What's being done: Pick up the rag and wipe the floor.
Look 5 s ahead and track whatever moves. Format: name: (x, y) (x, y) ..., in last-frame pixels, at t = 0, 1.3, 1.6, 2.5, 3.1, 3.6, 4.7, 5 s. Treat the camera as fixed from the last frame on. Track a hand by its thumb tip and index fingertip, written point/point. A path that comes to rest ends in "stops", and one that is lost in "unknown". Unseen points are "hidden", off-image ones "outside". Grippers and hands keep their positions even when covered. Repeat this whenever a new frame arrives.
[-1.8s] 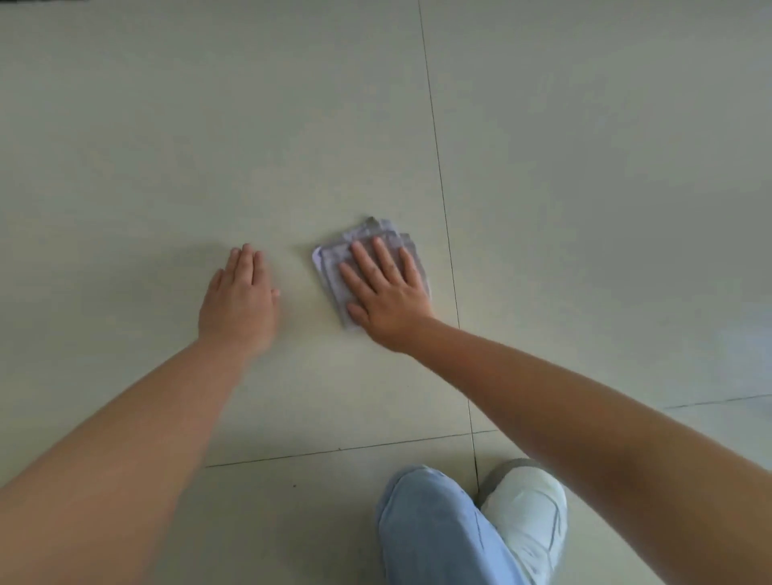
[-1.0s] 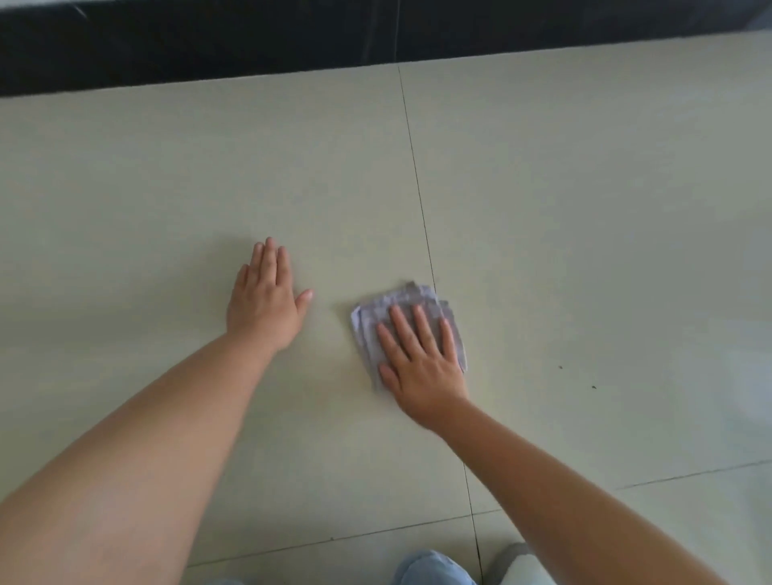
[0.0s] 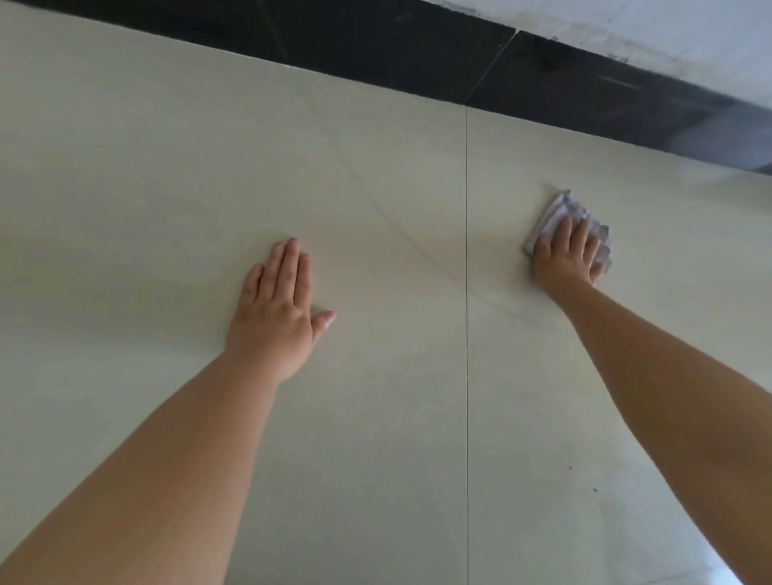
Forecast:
gray-lilac folded rag: (569, 236) (508, 465) (510, 525) (666, 487) (639, 299) (635, 534) (682, 357) (576, 264)
left hand: (327, 319)/(293, 288) (326, 300)/(299, 239) (372, 343)/(358, 282) (533, 409)/(502, 361) (520, 420)/(486, 371) (481, 413)/(448, 367) (463, 383)/(418, 345) (456, 385)/(409, 354)
right hand: (540, 235)/(562, 219) (486, 503)/(513, 434) (488, 558)/(509, 484) (652, 504)/(620, 462) (633, 316)/(629, 276) (655, 524)/(619, 495) (652, 366)/(666, 339) (549, 276)/(551, 240)

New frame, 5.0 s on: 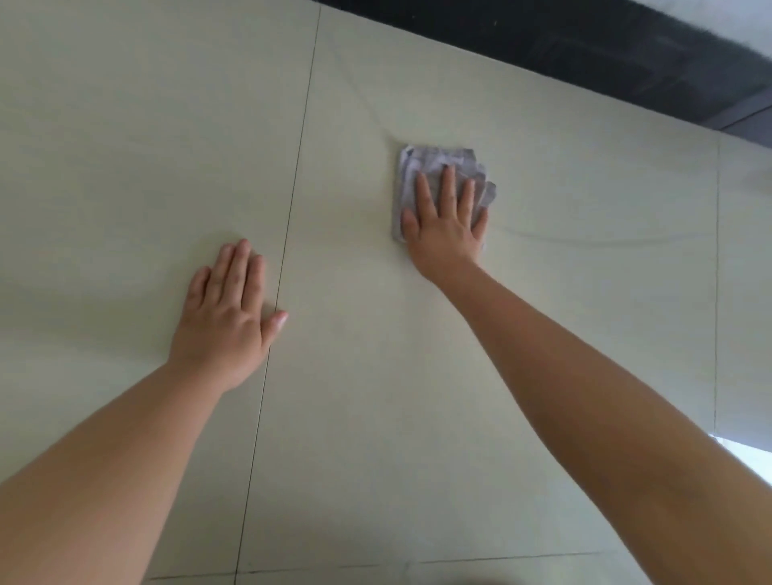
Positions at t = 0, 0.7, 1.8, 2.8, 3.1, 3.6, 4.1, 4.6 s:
gray-lilac folded rag: (442, 195) (410, 119) (501, 475) (580, 420) (748, 402) (635, 447) (679, 198) (743, 317)
left hand: (275, 315)/(239, 281) (287, 287)/(249, 268) (421, 352)/(422, 295) (490, 344)/(477, 297) (541, 359)/(531, 308) (517, 319)/(501, 274) (524, 319)/(474, 286) (522, 328)/(472, 300)
right hand: (406, 206)/(418, 168) (377, 136)/(384, 98) (485, 487)/(481, 480) (575, 446)/(551, 415) (709, 401)/(717, 375) (628, 473)/(610, 430) (643, 200)/(655, 174) (710, 324)/(709, 294)

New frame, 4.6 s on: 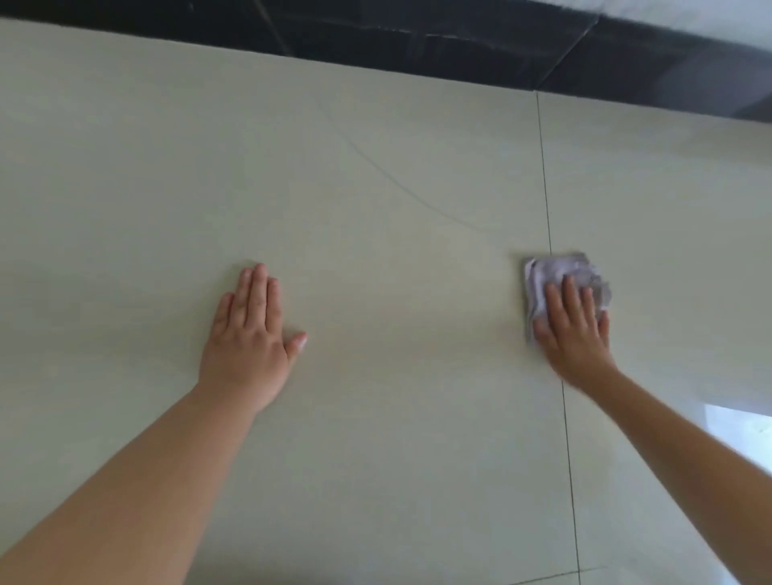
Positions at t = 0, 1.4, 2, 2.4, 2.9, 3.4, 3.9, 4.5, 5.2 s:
gray-lilac folded rag: (564, 297) (532, 435) (613, 525) (603, 517) (697, 362) (567, 279) (630, 165) (697, 396) (736, 524)
left hand: (300, 347)/(263, 320) (486, 314)/(469, 249) (482, 335)/(458, 270) (481, 335)/(459, 271) (501, 311)/(472, 243) (492, 308)/(460, 242) (462, 343)/(431, 277) (490, 308)/(459, 243) (619, 344)/(613, 278)
right hand: (528, 310)/(547, 273) (519, 452)/(502, 429) (627, 519)/(609, 458) (616, 560)/(610, 548) (658, 358)/(674, 333) (548, 307)/(532, 281) (595, 171)/(603, 142) (659, 405)/(650, 365) (770, 546)/(762, 491)

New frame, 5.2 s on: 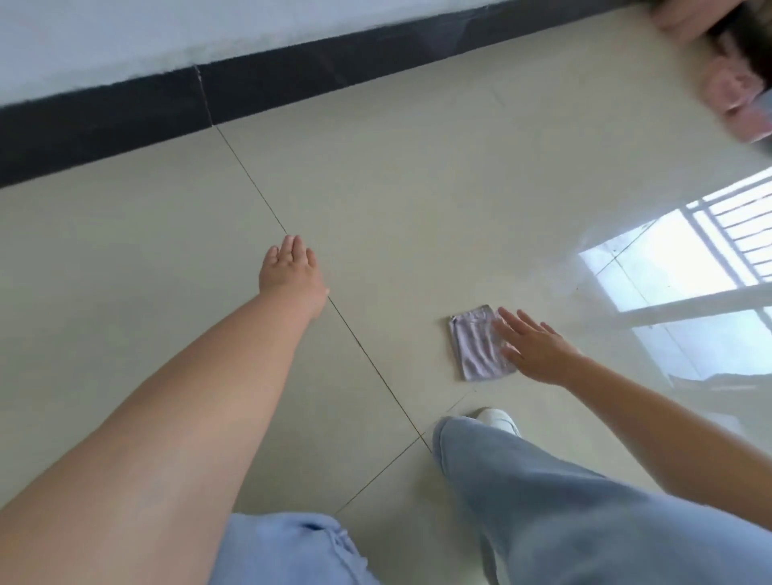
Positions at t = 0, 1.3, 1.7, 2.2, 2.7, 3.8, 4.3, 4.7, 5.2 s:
gray-lilac folded rag: (481, 344) (532, 250) (403, 170) (461, 132) (475, 179) (535, 262) (536, 262) (535, 262) (584, 227)
left hand: (321, 280)/(302, 239) (363, 259)/(324, 237) (360, 258)/(320, 237) (366, 267)/(326, 261) (368, 268)/(328, 266) (386, 246)/(354, 225) (448, 224)/(423, 197) (477, 222)/(455, 191) (467, 208)/(440, 179)
right hand: (496, 345)/(488, 314) (512, 259)/(504, 249) (385, 178)/(381, 152) (441, 126)/(452, 108) (456, 189)/(452, 182) (517, 267)/(508, 265) (518, 266)/(509, 263) (533, 273)/(522, 268) (570, 237)/(566, 231)

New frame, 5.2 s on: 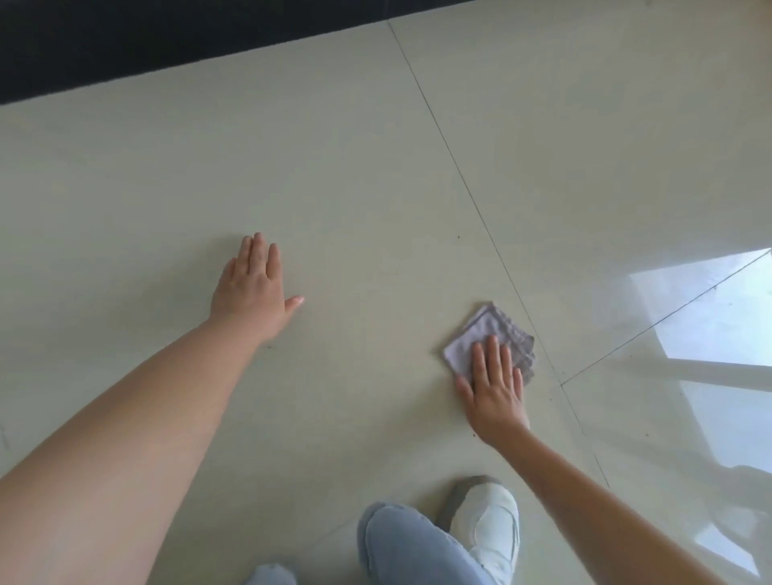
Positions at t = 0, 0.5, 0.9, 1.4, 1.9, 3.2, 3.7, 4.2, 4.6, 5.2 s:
gray-lilac folded rag: (490, 349) (437, 328) (390, 152) (441, 100) (410, 330) hidden hidden hidden hidden hidden
left hand: (300, 292)/(269, 237) (305, 293)/(263, 234) (287, 352)/(252, 277) (291, 346)/(260, 265) (299, 290)/(262, 233) unknown
right hand: (454, 369)/(478, 337) (419, 349)/(412, 336) (366, 172)/(368, 148) (410, 111)/(416, 92) (407, 366)/(388, 356) unknown

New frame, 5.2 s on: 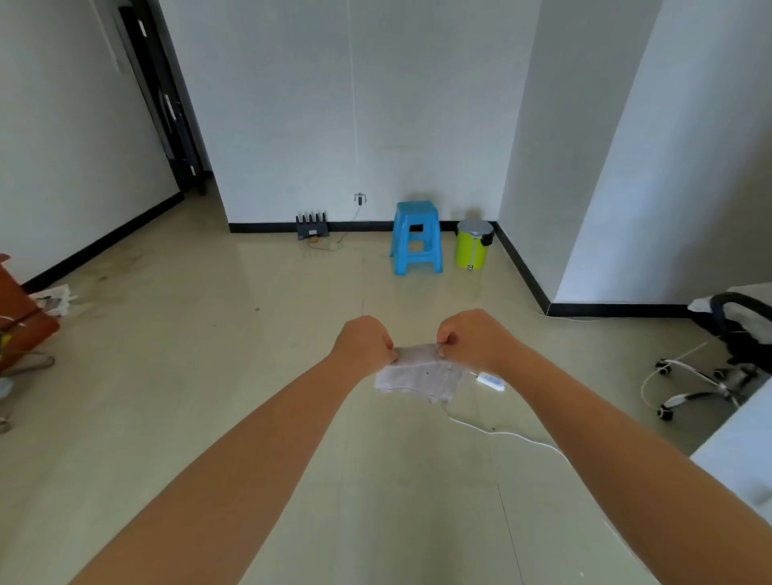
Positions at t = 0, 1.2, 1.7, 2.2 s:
gray-lilac folded rag: (420, 373) (401, 173) (406, 166) (414, 185)
left hand: (387, 349)/(386, 362) (394, 164)/(393, 168) (400, 162)/(400, 165) (410, 184)/(410, 187)
right hand: (442, 336)/(436, 340) (407, 163)/(407, 167) (411, 161)/(410, 165) (421, 182)/(421, 186)

